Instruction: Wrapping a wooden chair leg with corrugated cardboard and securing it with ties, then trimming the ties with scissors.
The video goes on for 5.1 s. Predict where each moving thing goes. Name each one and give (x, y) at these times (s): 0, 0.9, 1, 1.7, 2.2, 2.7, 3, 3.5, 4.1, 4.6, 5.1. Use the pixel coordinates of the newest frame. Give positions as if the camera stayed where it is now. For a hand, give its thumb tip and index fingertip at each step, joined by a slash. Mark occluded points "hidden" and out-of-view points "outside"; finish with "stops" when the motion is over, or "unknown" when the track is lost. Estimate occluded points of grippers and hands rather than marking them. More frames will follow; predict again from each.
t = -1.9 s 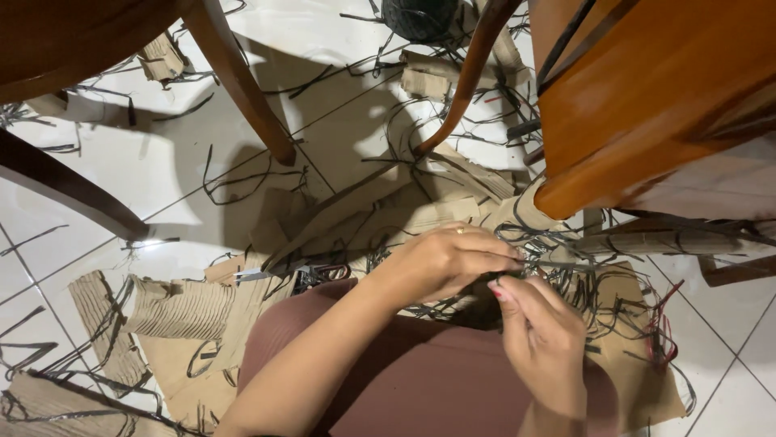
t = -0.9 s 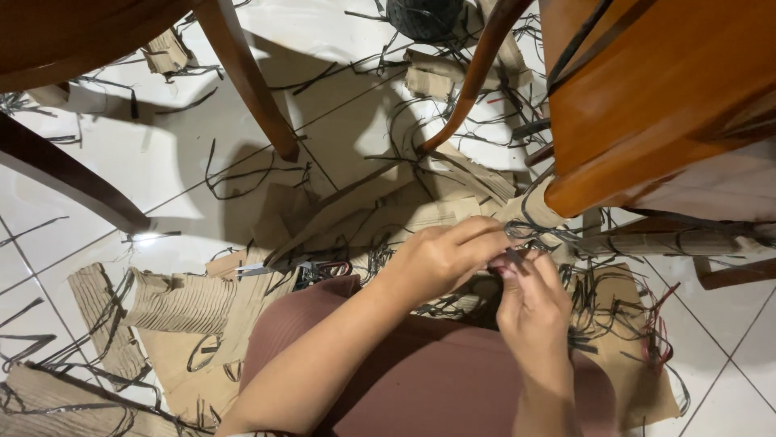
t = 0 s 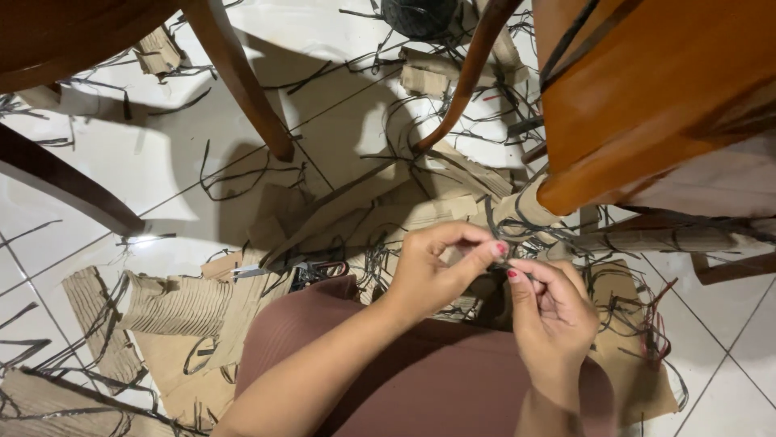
black plastic tie strip: (503, 261) (500, 243) (506, 238) (517, 263) (527, 270) (504, 269) (506, 259) (506, 249) stops
left hand: (499, 250)/(498, 248) (456, 204)/(462, 211) (459, 204)/(464, 209) (506, 266)/(513, 266) (493, 257)/(518, 261) (505, 262)/(498, 272) (506, 262)/(510, 261) (496, 244)/(500, 242) (498, 284)/(498, 259) (491, 263)/(488, 247) (502, 257)/(492, 244)
right hand: (515, 273)/(516, 264) (532, 270)/(523, 276) (543, 257)/(537, 264) (535, 262)/(526, 276) (537, 297)/(526, 304) (508, 285)/(515, 281) (513, 270)/(523, 266) (522, 253)/(522, 257) (514, 261)/(518, 251) (519, 253)/(514, 251) (516, 256)/(510, 253)

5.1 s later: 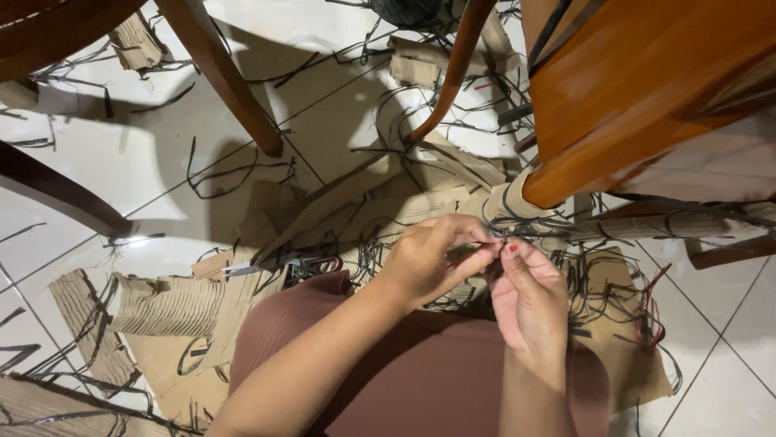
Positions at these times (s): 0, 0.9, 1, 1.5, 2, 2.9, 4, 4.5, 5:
black plastic tie strip: hidden hidden hidden hidden hidden hidden hidden (392, 263) (466, 256)
left hand: (493, 247)/(483, 234) (477, 232)/(456, 233) (478, 230)/(455, 232) (427, 208)/(421, 198) (438, 222)/(439, 211) (466, 275)/(480, 250) (339, 262)/(346, 262) (321, 252)/(313, 213) (428, 284)/(422, 256)
right hand: (508, 246)/(502, 243) (544, 245)/(541, 246) (548, 241)/(546, 241) (463, 304)/(460, 297) (410, 271)/(417, 269) (540, 266)/(532, 278) (425, 289)/(422, 275) (418, 285)/(418, 279) (500, 269)/(506, 269)

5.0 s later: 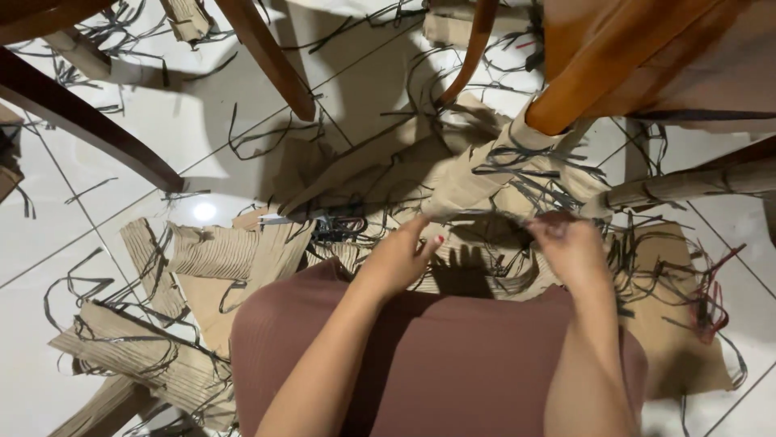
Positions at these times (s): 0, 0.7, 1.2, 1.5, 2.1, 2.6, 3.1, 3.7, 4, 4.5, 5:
black plastic tie strip: (483, 215) (499, 180) (476, 163) (473, 168) (471, 179) (472, 178) (480, 171) (481, 176) (482, 176) (482, 178) (479, 186)
left hand: (437, 237)/(435, 212) (483, 192)/(489, 146) (457, 149)/(481, 138) (463, 151)/(480, 136) (468, 163)/(476, 142) (471, 154)/(472, 134) (468, 156)/(474, 154) (453, 163)/(462, 164) (457, 165)/(465, 165) (457, 167)/(467, 158) (469, 199)/(474, 204)
right hand: (522, 232)/(530, 234) (539, 173)/(543, 174) (531, 200)/(530, 198) (498, 206)/(526, 199) (495, 184)/(524, 183) (495, 181)/(503, 196) (504, 166)/(510, 180) (512, 172)/(513, 182) (510, 171)/(500, 181) (506, 169)/(495, 199) (511, 176)/(503, 200)

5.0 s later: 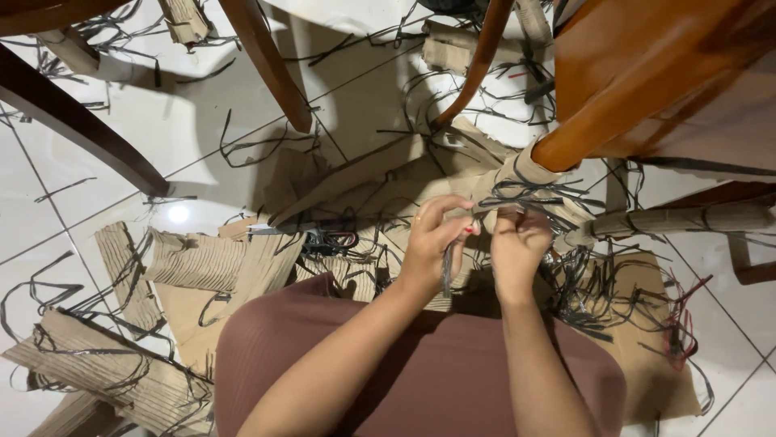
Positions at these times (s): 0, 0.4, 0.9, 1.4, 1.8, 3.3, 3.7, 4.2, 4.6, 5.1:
black plastic tie strip: (478, 214) (493, 230) (490, 235) (493, 237) (508, 223) (489, 227) (482, 219) (491, 211) (486, 213) (498, 228)
left hand: (471, 227)/(475, 232) (479, 225)/(485, 224) (481, 224)/(492, 223) (498, 228)/(500, 227) (492, 225)/(502, 226) (479, 223)/(482, 239) (442, 190)/(453, 214) (438, 188)/(453, 201) (486, 225)/(477, 205) (491, 223)/(492, 218)
right hand: (507, 204)/(498, 227) (503, 227)/(498, 240) (490, 247)/(479, 240) (498, 250)/(494, 233) (510, 230)/(515, 226) (529, 227)/(515, 229) (533, 227)/(519, 233) (515, 216)/(509, 219) (528, 239)/(513, 233) (517, 248)/(510, 252)

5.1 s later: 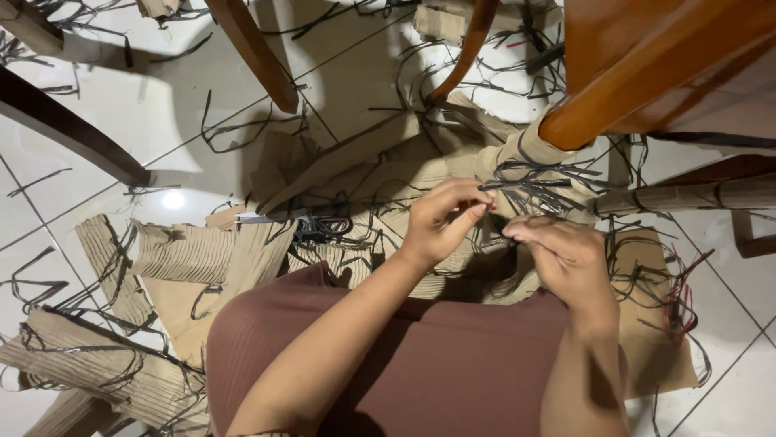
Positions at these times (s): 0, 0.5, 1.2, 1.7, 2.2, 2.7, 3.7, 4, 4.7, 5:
black plastic tie strip: hidden hidden hidden hidden hidden hidden hidden hidden (409, 217) (433, 237)
left hand: (491, 206)/(491, 201) (490, 212)/(500, 203) (485, 207)/(486, 204) (482, 225)/(488, 216) (485, 213)/(472, 194) (486, 204)/(471, 189) (394, 227)/(404, 229) (375, 186)/(384, 191) (396, 217)/(404, 205) (396, 219)/(404, 230)
right hand: (519, 232)/(511, 237) (493, 231)/(482, 236) (503, 197)/(508, 196) (497, 204)/(498, 202) (502, 202)/(502, 197) (490, 208)/(497, 208) (414, 249)/(412, 247) (384, 230)/(390, 236) (420, 222)/(416, 213) (456, 246)/(457, 234)

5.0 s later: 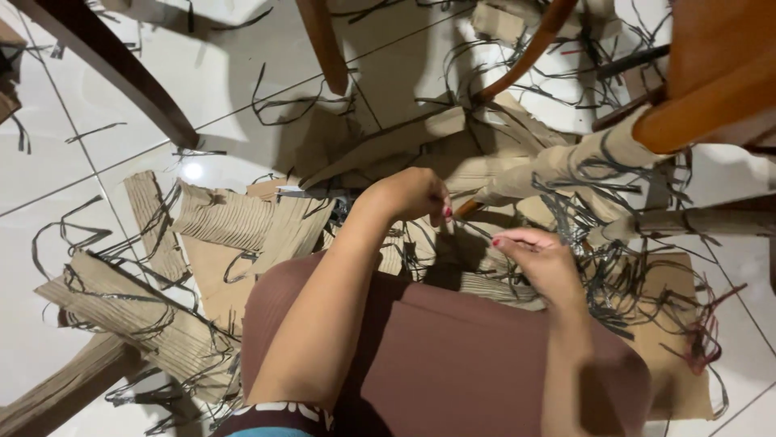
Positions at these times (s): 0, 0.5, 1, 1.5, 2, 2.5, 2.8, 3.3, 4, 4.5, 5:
black plastic tie strip: (473, 231) (528, 203) (520, 191) (510, 181) (487, 177) (488, 172) (502, 198) (514, 213) (519, 216) (522, 188) (506, 208)
left hand: (440, 208)/(446, 220) (505, 203)/(501, 174) (517, 167)/(520, 148) (488, 162)/(487, 155) (466, 162)/(470, 168) (458, 166)/(466, 169) (484, 214)/(491, 216) (509, 221)/(503, 208) (514, 207)/(531, 211) (517, 213)/(516, 218) (517, 209)/(523, 210)
right hand: (495, 243)/(497, 231) (559, 224)/(562, 223) (522, 195)/(535, 185) (529, 204)/(528, 209) (498, 201)/(514, 204) (505, 171)/(526, 180) (499, 182)/(525, 189) (520, 225)/(510, 230) (509, 223)/(502, 220) (516, 221)/(510, 207) (525, 218)/(524, 209)

